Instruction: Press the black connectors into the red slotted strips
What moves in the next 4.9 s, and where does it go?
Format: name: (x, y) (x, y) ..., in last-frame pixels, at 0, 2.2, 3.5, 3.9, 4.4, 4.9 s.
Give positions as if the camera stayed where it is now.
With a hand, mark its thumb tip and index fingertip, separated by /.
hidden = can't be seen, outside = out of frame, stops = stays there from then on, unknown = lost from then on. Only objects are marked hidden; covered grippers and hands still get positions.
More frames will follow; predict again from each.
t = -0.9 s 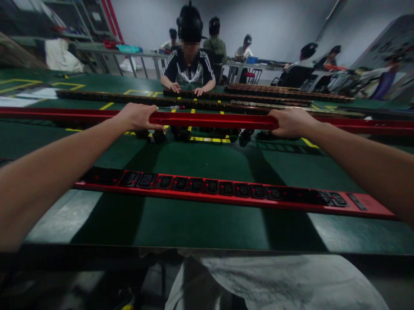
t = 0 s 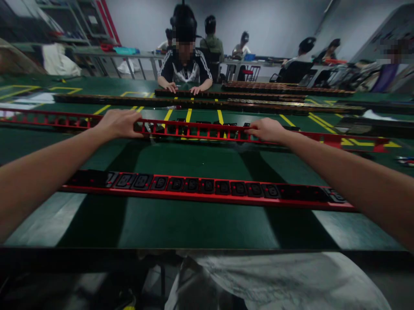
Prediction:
empty red slotted strip: (191, 130) (191, 143) stops
red strip filled with black connectors: (171, 186) (171, 186) (137, 184) (139, 181) (140, 186) (188, 187)
left hand: (147, 134)/(138, 123) (135, 107)/(135, 105) (86, 186)/(94, 168) (67, 180)/(77, 165) (179, 187)/(180, 169) (256, 192)/(249, 180)
right hand: (245, 132)/(252, 136) (288, 186)/(279, 171) (295, 202)/(292, 188) (270, 195)/(267, 184) (283, 184)/(277, 173) (293, 178)/(286, 180)

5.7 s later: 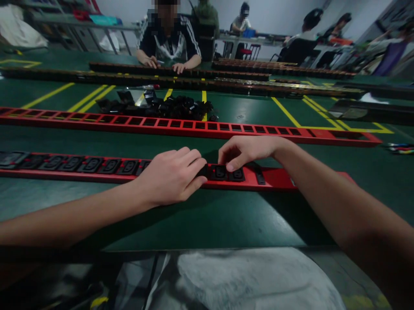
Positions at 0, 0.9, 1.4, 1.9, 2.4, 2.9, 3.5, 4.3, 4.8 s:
left hand: (205, 177)/(203, 166) (205, 178)/(207, 167) (205, 179)/(208, 167) (206, 179)/(208, 167) (206, 179)/(208, 167) (206, 180)/(208, 168) (267, 216)/(267, 201) (381, 237)/(335, 219) (389, 237)/(376, 231)
right hand: (227, 173)/(220, 171) (224, 171)/(222, 170) (220, 167)/(224, 169) (225, 174)/(222, 170) (223, 173)/(222, 170) (219, 166)/(225, 170) (217, 165)/(226, 168) (217, 164)/(230, 165) (216, 164)/(229, 165)

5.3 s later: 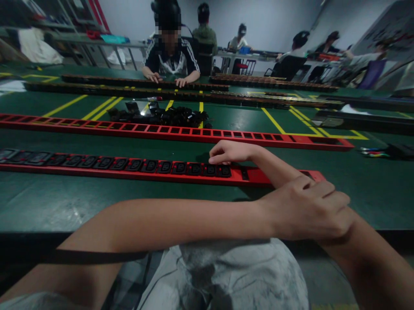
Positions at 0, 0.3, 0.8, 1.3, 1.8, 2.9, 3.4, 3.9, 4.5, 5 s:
left hand: (348, 214)/(333, 215) (349, 217)/(338, 214) (341, 221)/(332, 209) (341, 224)/(330, 212) (345, 222)/(329, 207) (346, 225)/(334, 209) (354, 232)/(334, 210) (341, 229)/(348, 201) (341, 230)/(343, 202) (340, 229)/(341, 202)

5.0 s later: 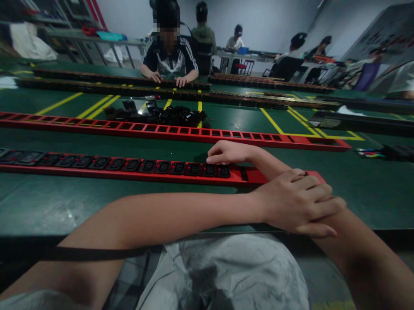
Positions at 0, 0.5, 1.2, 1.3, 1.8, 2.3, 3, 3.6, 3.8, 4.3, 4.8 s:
right hand: (205, 162)/(220, 164) (205, 162)/(221, 162) (205, 162)/(220, 162) (205, 162)/(221, 162) (209, 170)/(217, 168) (209, 172)/(214, 169) (210, 165)/(218, 167) (226, 151)/(223, 150) (228, 144)/(227, 145) (217, 140)/(217, 147) (213, 138)/(205, 135)

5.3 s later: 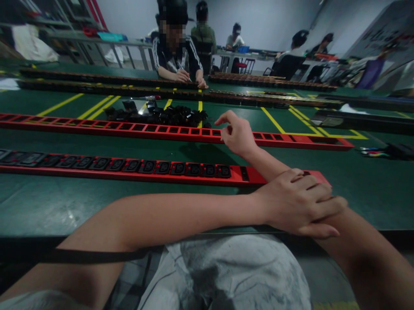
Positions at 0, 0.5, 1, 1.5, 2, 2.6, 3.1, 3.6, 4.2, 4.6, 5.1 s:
left hand: (340, 229)/(339, 201) (341, 229)/(341, 201) (343, 230)/(341, 202) (342, 229)/(341, 202) (341, 229)/(342, 202) (342, 229)/(342, 201) (340, 231)/(344, 214) (337, 236)/(338, 235) (332, 232)/(339, 230) (346, 232)/(373, 223) (345, 242)/(371, 235)
right hand: (224, 129)/(216, 124) (224, 133)/(213, 128) (221, 127)/(217, 114) (229, 127)/(219, 126) (224, 130)/(213, 129) (231, 129)/(229, 132) (229, 138)/(228, 138) (227, 140)/(225, 141) (226, 141)/(224, 141) stops

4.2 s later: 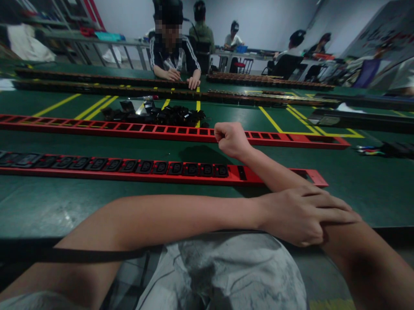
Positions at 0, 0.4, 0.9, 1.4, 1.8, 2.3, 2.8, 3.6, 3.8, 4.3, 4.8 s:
left hand: (328, 230)/(335, 228) (341, 230)/(367, 220) (340, 239)/(366, 232) (330, 230)/(355, 230) (331, 224)/(349, 220) (341, 247)/(349, 245) (328, 246)/(314, 249) (177, 141)/(179, 140) (179, 142)/(175, 149) (183, 155)/(171, 163) (189, 155)/(174, 164)
right hand: (224, 141)/(222, 141) (223, 142)/(221, 142) (223, 143)/(220, 143) (223, 144)/(219, 145) (222, 145)/(218, 146) (221, 145)/(217, 147) (222, 142)/(218, 143) (214, 139)/(217, 135) (217, 136)/(223, 139) (212, 152)/(221, 152) (214, 168)/(212, 167)

